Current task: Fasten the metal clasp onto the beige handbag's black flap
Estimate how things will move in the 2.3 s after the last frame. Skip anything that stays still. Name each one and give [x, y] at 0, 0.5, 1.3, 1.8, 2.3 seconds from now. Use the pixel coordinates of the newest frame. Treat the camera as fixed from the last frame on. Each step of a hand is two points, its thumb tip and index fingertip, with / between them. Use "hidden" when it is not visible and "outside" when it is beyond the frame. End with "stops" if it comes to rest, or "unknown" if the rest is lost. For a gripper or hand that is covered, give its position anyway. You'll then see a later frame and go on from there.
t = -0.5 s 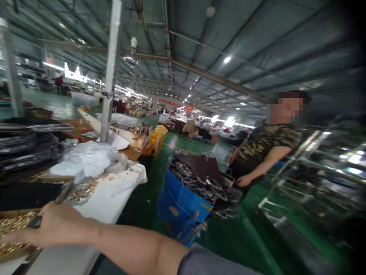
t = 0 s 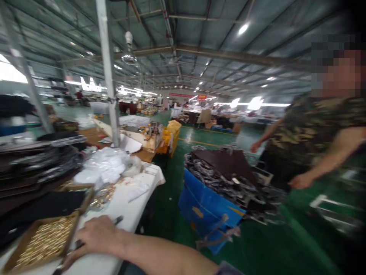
right hand: [55, 270]/[82, 245] [56, 273]/[78, 239] [91, 189]/[89, 182] [114, 165]/[113, 166] [118, 163]/[114, 162]

